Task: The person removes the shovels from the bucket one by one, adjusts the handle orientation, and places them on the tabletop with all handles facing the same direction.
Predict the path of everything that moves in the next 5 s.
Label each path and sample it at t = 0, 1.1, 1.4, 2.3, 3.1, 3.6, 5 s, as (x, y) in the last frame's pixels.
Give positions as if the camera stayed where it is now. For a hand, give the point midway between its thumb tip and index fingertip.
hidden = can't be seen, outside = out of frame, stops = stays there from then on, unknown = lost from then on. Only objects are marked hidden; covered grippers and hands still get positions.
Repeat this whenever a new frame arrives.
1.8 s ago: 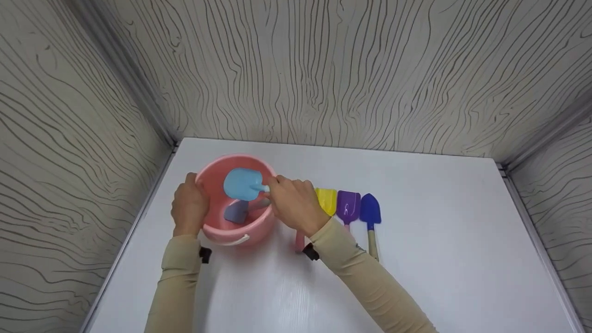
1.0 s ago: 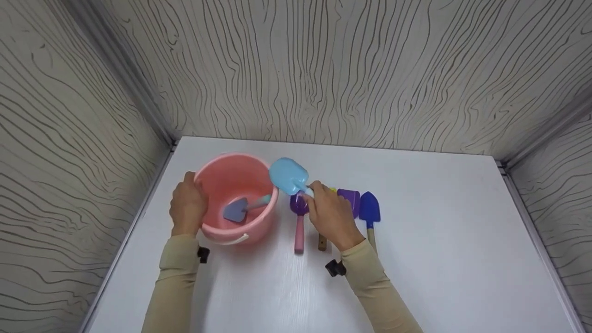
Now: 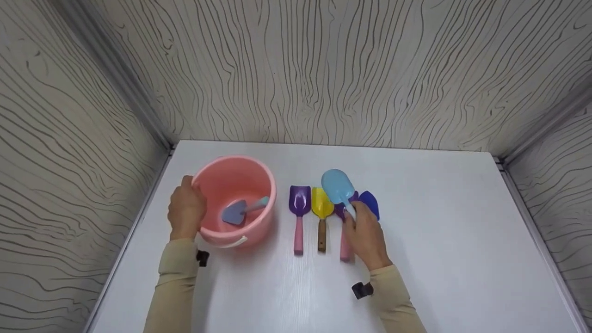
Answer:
light blue shovel with rounded blade: (345, 200) (378, 208) (386, 212) (393, 216) stops
right hand: (353, 217) (388, 224) (396, 229) (404, 232) (403, 232) (404, 236) (379, 211)

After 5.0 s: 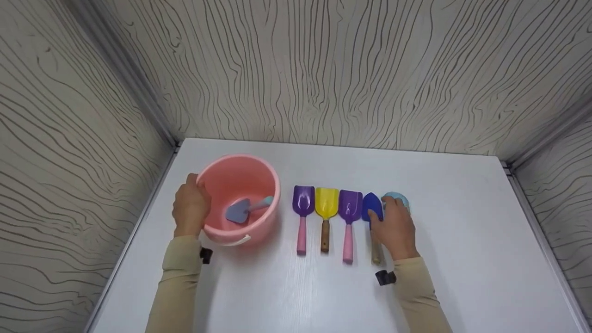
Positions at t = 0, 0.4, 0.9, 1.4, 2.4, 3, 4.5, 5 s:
light blue shovel with tapered blade: (249, 208) (249, 208) (249, 208) (249, 208) (249, 208) (240, 213) hidden (235, 206)
right hand: (383, 213) (346, 200) (304, 196) (268, 203) (247, 208) (254, 210) unknown

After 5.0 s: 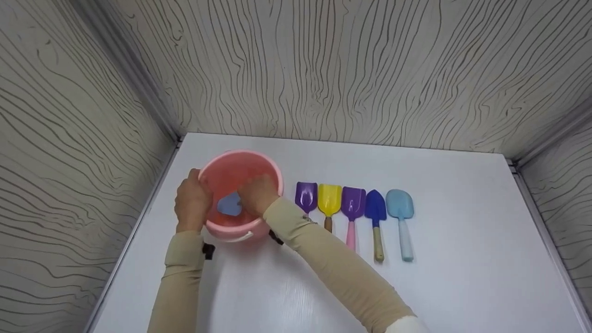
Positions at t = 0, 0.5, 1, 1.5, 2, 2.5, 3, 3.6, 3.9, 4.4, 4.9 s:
light blue shovel with tapered blade: (238, 203) (239, 197) (246, 191) (258, 184) (274, 178) (292, 182) (312, 183) (344, 192) (358, 194) (385, 200) (409, 206)
right hand: (252, 204) (260, 202) (264, 198) (276, 192) (288, 187) (306, 193) (324, 196) (356, 205) (369, 208) (395, 215) (419, 222)

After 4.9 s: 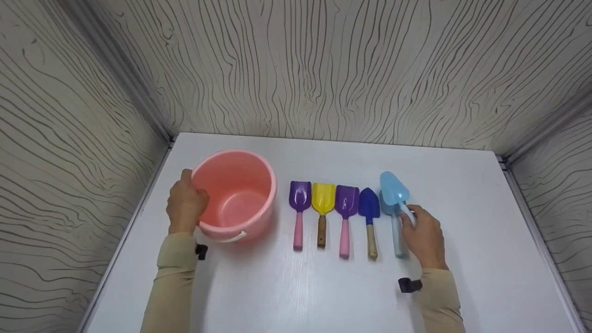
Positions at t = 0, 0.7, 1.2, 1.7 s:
light blue shovel with tapered blade: (401, 203) (425, 211) (428, 217) (424, 219)
right hand: (411, 219) (432, 226) (438, 233) (433, 235)

